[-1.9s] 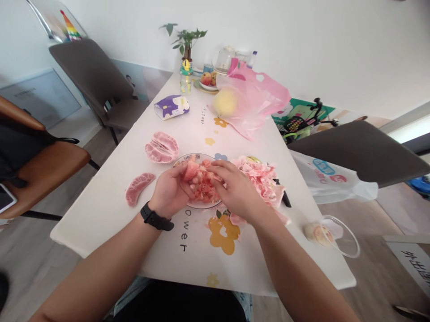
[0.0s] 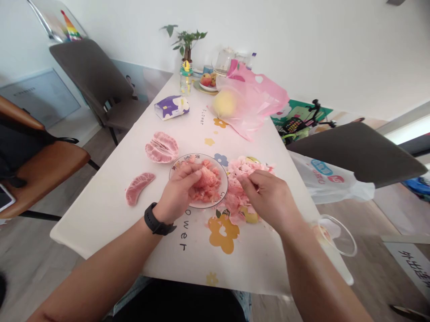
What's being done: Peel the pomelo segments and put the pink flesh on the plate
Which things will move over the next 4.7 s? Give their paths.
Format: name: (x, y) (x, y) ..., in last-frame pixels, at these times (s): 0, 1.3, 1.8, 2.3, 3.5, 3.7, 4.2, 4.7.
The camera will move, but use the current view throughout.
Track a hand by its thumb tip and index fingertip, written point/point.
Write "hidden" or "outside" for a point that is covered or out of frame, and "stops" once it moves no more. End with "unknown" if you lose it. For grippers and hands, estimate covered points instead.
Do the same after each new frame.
chunk of pink pomelo flesh: (198, 175) (197, 174) (205, 171) (194, 158) (201, 165) (201, 165) (198, 166) (191, 165)
left hand: (204, 171)/(202, 170) (203, 167)/(201, 173) (212, 174)/(209, 169) (193, 158)/(189, 156) (198, 161)/(195, 164) (196, 160)/(196, 162) (188, 158)/(185, 163) (186, 159)/(188, 158)
right hand: (242, 177)/(254, 194) (219, 171)/(217, 161) (207, 173)/(204, 176) (200, 157)/(194, 161) (203, 163)/(202, 166) (204, 163)/(203, 166) (213, 162)/(211, 158) (207, 161)/(205, 154)

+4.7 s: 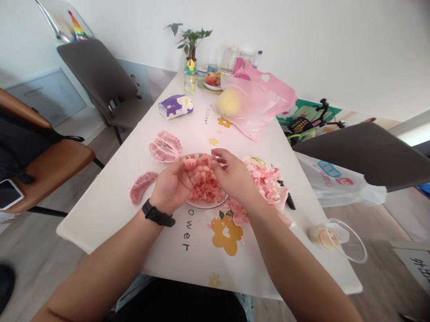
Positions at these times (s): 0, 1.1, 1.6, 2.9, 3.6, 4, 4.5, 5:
chunk of pink pomelo flesh: (195, 165) (197, 169) (201, 168) (197, 171) hidden hidden hidden (206, 165)
left hand: (190, 159)/(192, 158) (194, 159)/(192, 166) (195, 158)/(202, 168) (198, 175)/(200, 163) (193, 167)/(201, 164) (200, 176)/(206, 162) (205, 173)/(208, 161) (198, 163)/(203, 165)
right hand: (211, 161)/(209, 154) (200, 177)/(204, 183) (216, 167)/(219, 171) (228, 173)/(230, 176) (271, 174)/(276, 178) (281, 165)/(271, 151) (208, 183)/(203, 164) (208, 166)/(210, 178)

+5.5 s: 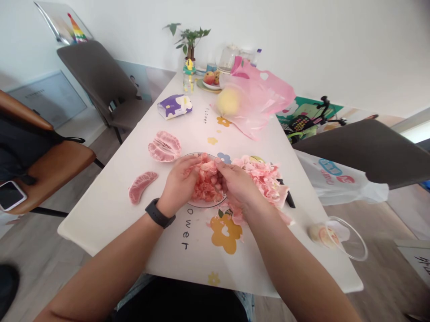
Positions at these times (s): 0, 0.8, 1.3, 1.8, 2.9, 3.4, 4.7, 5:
chunk of pink pomelo flesh: (208, 167) (205, 166) (207, 169) (208, 172) (210, 171) (207, 173) (209, 177) (208, 178)
left hand: (200, 167)/(205, 162) (204, 165)/(204, 160) (207, 168)/(205, 162) (210, 173)/(210, 165) (212, 175)/(208, 169) (209, 171)/(207, 171) (211, 174)/(204, 179) (209, 175)/(201, 182)
right hand: (212, 156)/(214, 176) (212, 167)/(210, 165) (211, 171)/(213, 175) (213, 172)/(205, 166) (212, 167)/(211, 168) (208, 173)/(206, 171) (210, 177)/(210, 177) (209, 179)/(209, 178)

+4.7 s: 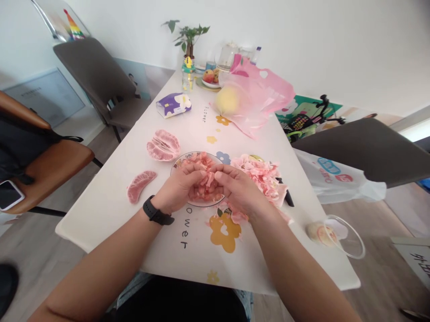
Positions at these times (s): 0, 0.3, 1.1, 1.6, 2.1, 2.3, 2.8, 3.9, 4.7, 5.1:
chunk of pink pomelo flesh: (208, 176) (207, 177) (209, 173) (210, 172) (208, 176) (209, 178) (213, 177) (212, 177) (208, 178) (198, 162)
left hand: (210, 173)/(203, 178) (208, 174)/(200, 181) (208, 175)/(210, 167) (210, 172)/(209, 169) (206, 177)/(210, 172) (206, 178)/(209, 174) (206, 183)/(215, 179) (211, 176)/(211, 182) (204, 173)/(202, 179) (190, 159)/(192, 166)
right hand: (209, 176)/(209, 176) (208, 178)/(208, 177) (210, 174)/(209, 172) (214, 173)/(208, 170) (214, 176)/(210, 179) (213, 177)/(213, 182) (215, 171)/(216, 176) (213, 176)/(214, 180) (213, 177)/(218, 176) (215, 168)/(211, 169)

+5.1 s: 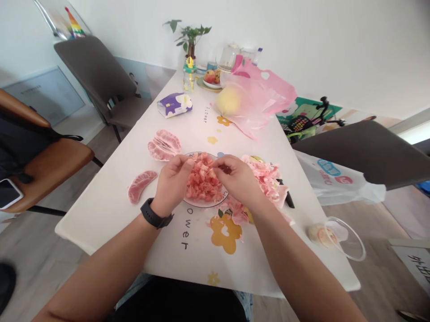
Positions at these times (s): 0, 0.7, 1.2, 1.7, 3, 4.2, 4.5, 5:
crescent pink pomelo segment: (140, 184) (140, 184) (140, 184) (140, 184) (224, 187) (220, 185) (200, 170) (195, 166)
chunk of pink pomelo flesh: (200, 163) (204, 166) (209, 174) hidden hidden hidden hidden hidden
left hand: (193, 160)/(194, 167) (201, 165)/(199, 173) (208, 170)/(204, 184) (197, 163)/(196, 175) unknown
right hand: (217, 169)/(213, 170) (210, 166)/(207, 172) (221, 171)/(220, 178) (280, 183)/(275, 187) (226, 187)/(228, 197) (231, 181)/(229, 185) (231, 177)/(225, 180) (211, 167)/(211, 176)

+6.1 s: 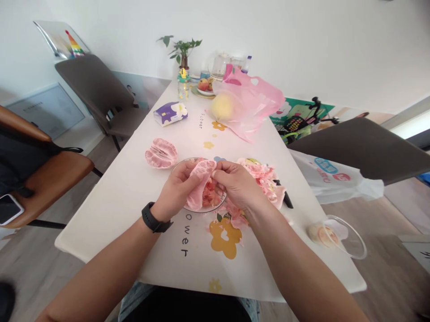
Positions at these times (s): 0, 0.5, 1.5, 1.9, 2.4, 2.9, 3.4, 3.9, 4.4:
crescent pink pomelo segment: (200, 182) (198, 181) (198, 179) (194, 175) (181, 165) (192, 172) (205, 180) (196, 174) (202, 180)
left hand: (204, 172)/(202, 170) (201, 169)/(202, 166) (196, 171)/(193, 164) (194, 168)/(189, 160) (178, 154)/(178, 154) unknown
right hand: (210, 175)/(215, 178) (207, 178)/(209, 185) (198, 185)/(208, 193) (195, 195)/(203, 199) (208, 215)/(208, 223) (252, 196)/(245, 199) (219, 189)/(225, 205) (239, 193)/(248, 205) (253, 195)/(254, 206)

